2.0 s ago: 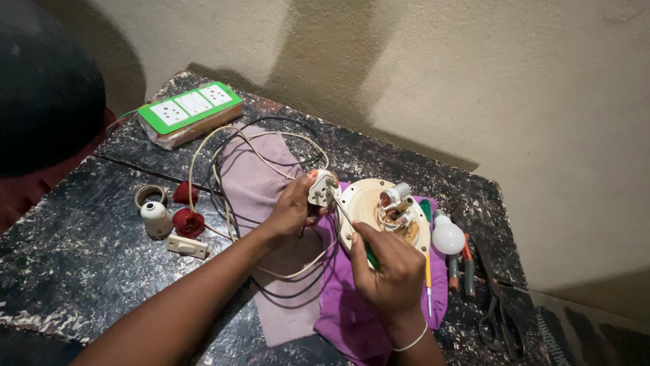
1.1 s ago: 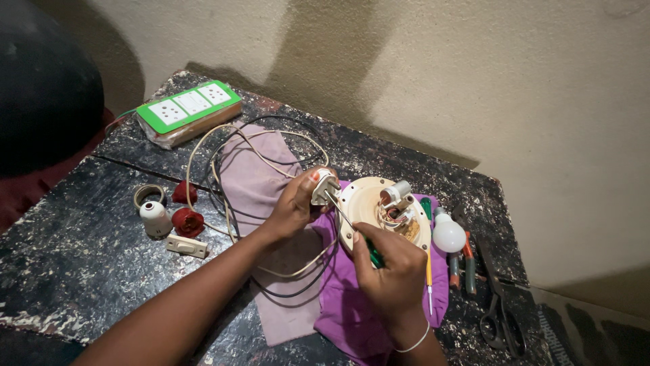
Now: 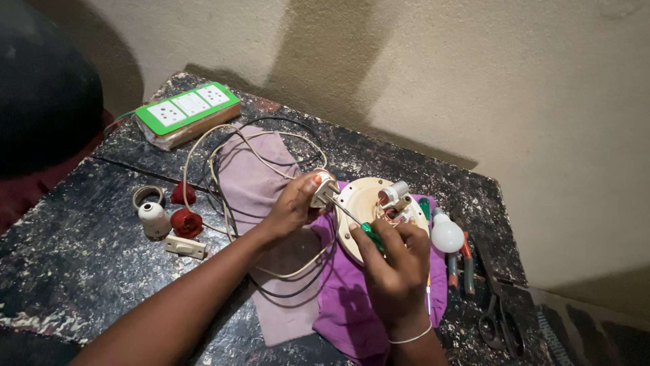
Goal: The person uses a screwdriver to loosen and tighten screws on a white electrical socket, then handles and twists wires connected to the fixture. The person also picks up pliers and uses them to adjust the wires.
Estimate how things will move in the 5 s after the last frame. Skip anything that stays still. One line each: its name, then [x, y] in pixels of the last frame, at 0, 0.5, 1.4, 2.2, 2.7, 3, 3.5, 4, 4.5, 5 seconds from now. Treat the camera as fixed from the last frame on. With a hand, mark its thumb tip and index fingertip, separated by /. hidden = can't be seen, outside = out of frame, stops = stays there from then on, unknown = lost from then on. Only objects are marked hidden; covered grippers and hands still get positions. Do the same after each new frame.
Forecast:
right hand: [360, 239]/[355, 224] [370, 246]/[356, 220] [354, 229]/[362, 220] [359, 228]/[365, 217] [367, 225]/[372, 213] [370, 229]/[371, 214] [366, 229]/[369, 217] [356, 231]/[362, 216] [362, 230]/[366, 210] [366, 229]/[365, 212]

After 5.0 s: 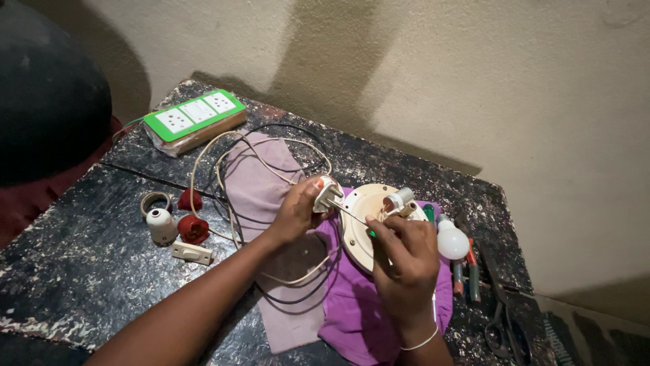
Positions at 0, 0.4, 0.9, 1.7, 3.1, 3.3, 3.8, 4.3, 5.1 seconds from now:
green-handled screwdriver: [370, 230] [358, 226] [388, 231] [366, 234] [367, 225] [372, 226] [380, 217] [369, 329] [369, 329]
white plug body with pins: [328, 195] [328, 196] [330, 197] [349, 212] [351, 215] [354, 212] [339, 197] [335, 190] [360, 215]
white plug cover: [322, 190] [321, 191] [324, 191] hidden [310, 192] [326, 211] [311, 196] [306, 189] [326, 210]
left hand: [316, 181]/[336, 194] [319, 180]/[337, 192] [321, 183]/[338, 195] [350, 214]/[357, 211] [324, 189]/[325, 191] [354, 232]/[351, 203] [333, 200]/[340, 199] [324, 184]/[333, 198] [349, 219]/[357, 217]
right hand: [370, 236]/[369, 218] [359, 241]/[363, 229] [376, 227]/[384, 216] [335, 240]/[363, 200] [346, 230]/[350, 214] [350, 231]/[357, 215] [377, 217]/[373, 229] [368, 295]/[363, 286] [362, 229]/[365, 216]

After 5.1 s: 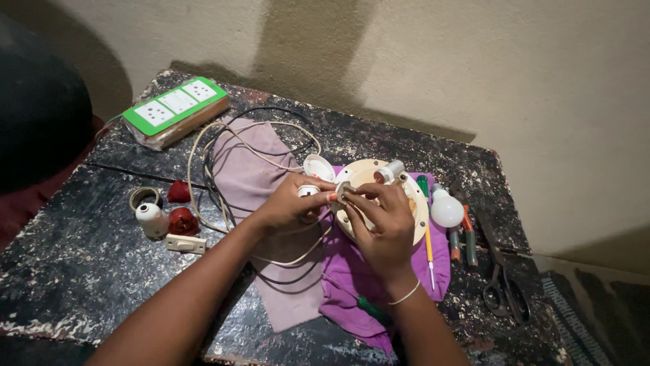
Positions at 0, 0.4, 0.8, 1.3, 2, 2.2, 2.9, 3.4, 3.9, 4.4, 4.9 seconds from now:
white plug body with pins: [343, 193] [343, 196] [329, 178] [319, 171] [335, 199] [334, 190] [365, 180] [360, 184] [338, 157] [350, 179] [358, 182]
white plug cover: [308, 191] [308, 193] [294, 177] [288, 171] [277, 167] [270, 174] [253, 191] stops
looped white and black wires: [222, 201] [221, 204] [219, 204] [217, 202] [212, 206] [201, 203] [212, 205] [216, 208] [211, 205] [212, 202] [216, 197]
left hand: [333, 198]/[342, 195] [335, 201]/[342, 199] [318, 182]/[327, 177] [313, 177]/[321, 166] [297, 157]/[302, 176] [275, 168]/[264, 173] [324, 183]/[326, 182] [346, 206]/[344, 177] [330, 179]/[328, 156] [339, 198]/[337, 176] [342, 196]/[345, 170]
right hand: [345, 207]/[346, 193] [347, 209]/[349, 200] [366, 203]/[368, 198] [351, 249]/[352, 242] [336, 214]/[345, 186] [338, 211]/[345, 182] [366, 195]/[379, 169] [372, 194]/[379, 178] [374, 187]/[378, 179] [353, 199]/[357, 189] [373, 190]/[367, 187]

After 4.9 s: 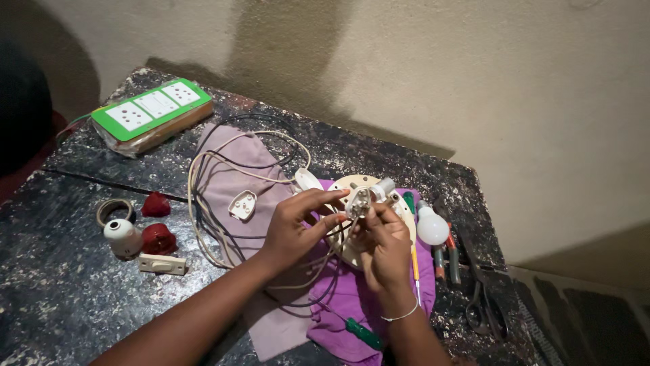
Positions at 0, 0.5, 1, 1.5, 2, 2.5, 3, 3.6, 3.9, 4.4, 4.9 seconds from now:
white plug body with pins: [359, 203] [344, 202] [339, 195] [340, 193] [342, 197] [342, 202] [337, 196] [339, 204] [336, 208] [335, 203] [334, 209]
left hand: [343, 219]/[347, 192] [332, 217]/[336, 205] [332, 210]/[329, 198] [330, 207]/[328, 197] [330, 208]/[332, 198] [327, 210]/[331, 201] [325, 206]/[326, 191] [331, 221]/[340, 190] [329, 228]/[337, 195] [330, 223]/[336, 186] [327, 230]/[332, 194]
right hand: [371, 211]/[364, 208] [356, 213]/[358, 209] [338, 226]/[343, 215] [337, 229]/[342, 209] [348, 223]/[347, 207] [340, 224]/[346, 211] [338, 224]/[339, 212] [341, 224]/[340, 214] [340, 228]/[344, 221] [340, 224]/[341, 211] [338, 230]/[337, 218]

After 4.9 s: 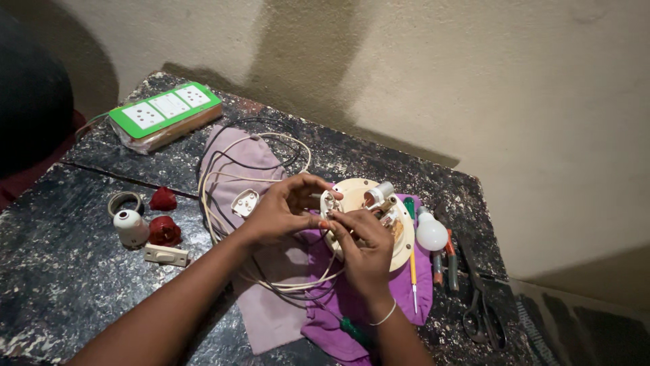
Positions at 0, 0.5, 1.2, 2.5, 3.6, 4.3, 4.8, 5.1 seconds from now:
left hand: [323, 224]/[329, 190] [325, 218]/[332, 188] [325, 220]/[337, 187] [318, 205]/[332, 179] [326, 225]/[339, 200] [324, 223]/[338, 199] [323, 213]/[336, 194] [319, 200]/[331, 183]
right hand: [333, 225]/[333, 212] [334, 220]/[337, 212] [341, 220]/[342, 214] [329, 222]/[335, 218] [340, 219]/[347, 214] [346, 215]/[346, 215] [336, 223]/[340, 208] [337, 221]/[342, 214]

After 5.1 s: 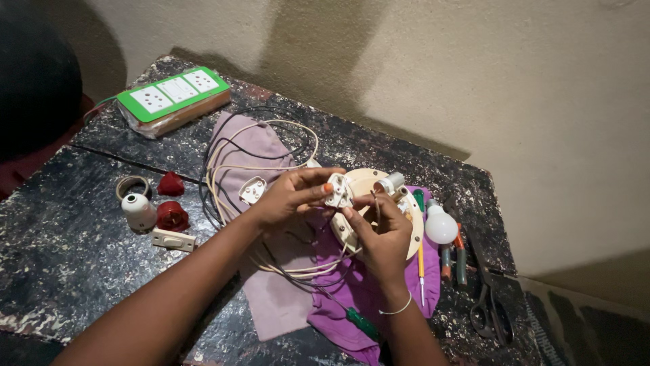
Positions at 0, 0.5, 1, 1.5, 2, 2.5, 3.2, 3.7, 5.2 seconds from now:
left hand: [329, 190]/[342, 174] [323, 173]/[337, 173] [328, 178]/[344, 190] [330, 177]/[336, 193] [329, 179]/[344, 184] [330, 176]/[343, 188] [331, 186]/[342, 169] [333, 195]/[339, 171] [325, 178]/[345, 172]
right hand: [347, 212]/[353, 204] [330, 220]/[344, 211] [327, 225]/[344, 194] [327, 225]/[342, 200] [330, 221]/[344, 208] [333, 219]/[342, 203] [342, 209]/[352, 199] [345, 210]/[349, 203] [359, 203]/[359, 195]

